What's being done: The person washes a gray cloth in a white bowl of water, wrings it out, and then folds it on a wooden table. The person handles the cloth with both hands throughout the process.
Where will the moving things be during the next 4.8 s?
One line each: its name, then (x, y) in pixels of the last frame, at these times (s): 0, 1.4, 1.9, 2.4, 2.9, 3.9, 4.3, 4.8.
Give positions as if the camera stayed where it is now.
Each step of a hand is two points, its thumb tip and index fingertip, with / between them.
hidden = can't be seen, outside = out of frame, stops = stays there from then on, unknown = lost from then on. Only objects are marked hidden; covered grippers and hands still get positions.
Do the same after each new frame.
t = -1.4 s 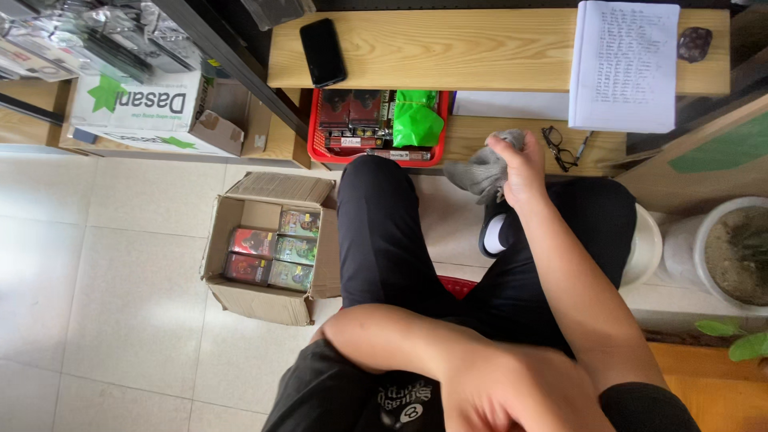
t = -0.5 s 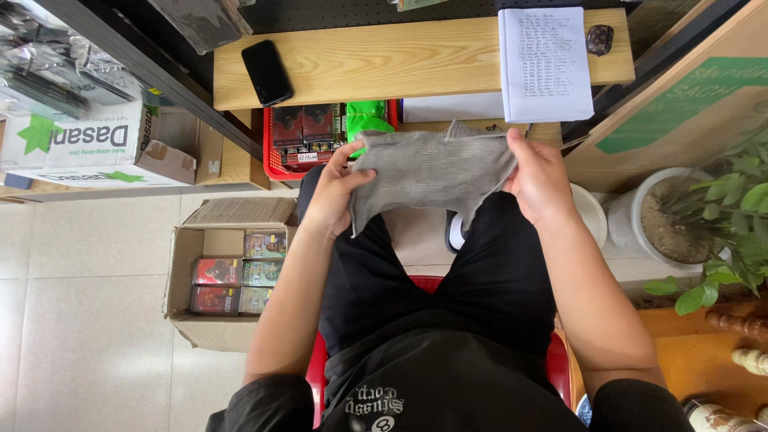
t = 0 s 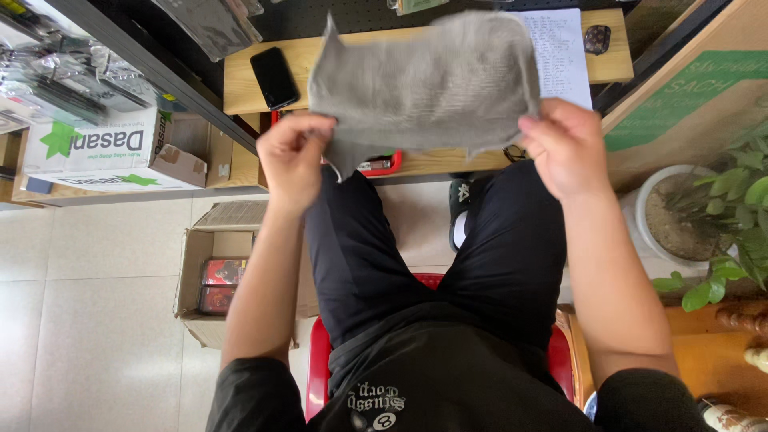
gray cloth: (425, 90) (431, 24) (428, 13) (424, 32) (397, 106) (391, 82) (419, 74) (411, 69)
left hand: (326, 132)/(331, 130) (258, 11)/(215, 12) outside outside (343, 95)/(342, 88) (349, 112)/(350, 110) (365, 75)/(360, 65) (348, 70)/(346, 61)

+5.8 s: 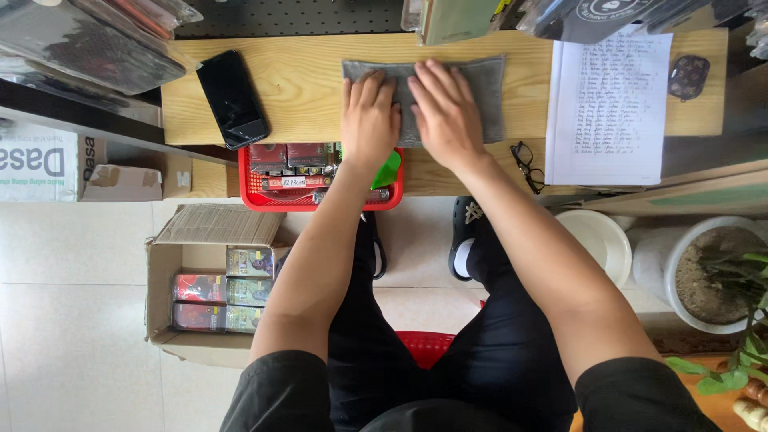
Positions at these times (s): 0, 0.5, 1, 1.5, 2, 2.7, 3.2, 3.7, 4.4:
gray cloth: (420, 102) (421, 102) (424, 99) (430, 124) (426, 102) (421, 100) (425, 97) (422, 98) (444, 164)
left hand: (391, 112)/(389, 86) (400, 113)/(376, 70) (398, 151)/(384, 98) (356, 134)/(356, 129) (361, 77)/(355, 92) (412, 105)/(408, 74) (406, 103)/(364, 56) (370, 158)/(372, 112) (360, 148)/(362, 149)
right hand: (418, 105)/(415, 77) (429, 113)/(441, 68) (453, 157)/(457, 106) (514, 124)/(512, 118) (498, 69)/(500, 77) (412, 106)/(411, 76) (446, 107)/(465, 61) (475, 156)/(463, 115) (535, 136)/(531, 145)

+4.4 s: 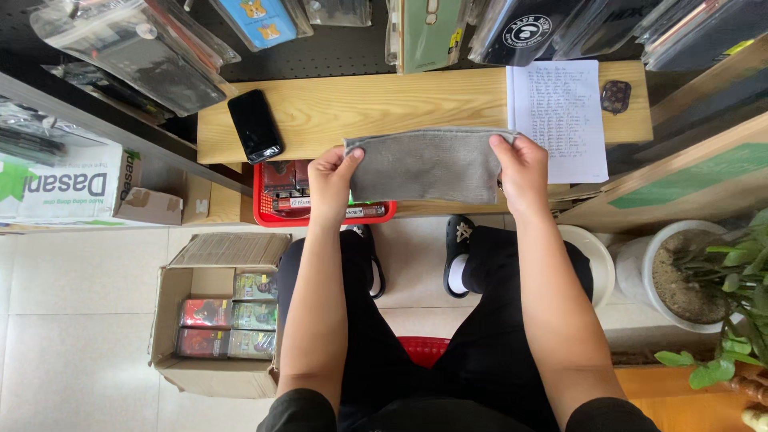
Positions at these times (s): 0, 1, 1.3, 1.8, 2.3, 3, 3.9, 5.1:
gray cloth: (426, 166) (416, 169) (415, 161) (407, 155) (423, 192) (406, 177) (475, 142) (462, 147)
left hand: (358, 154)/(360, 155) (417, 175)/(416, 170) (417, 175)/(417, 167) (412, 177)/(412, 169) (422, 194)/(421, 179) (390, 163)/(387, 161) (352, 179)/(346, 180) (282, 227)/(262, 225)
right hand: (497, 142)/(495, 150) (428, 175)/(424, 177) (427, 174)/(417, 174) (428, 176)/(413, 170) (430, 191)/(437, 193) (450, 159)/(456, 150) (503, 128)/(486, 123) (499, 123)/(477, 122)

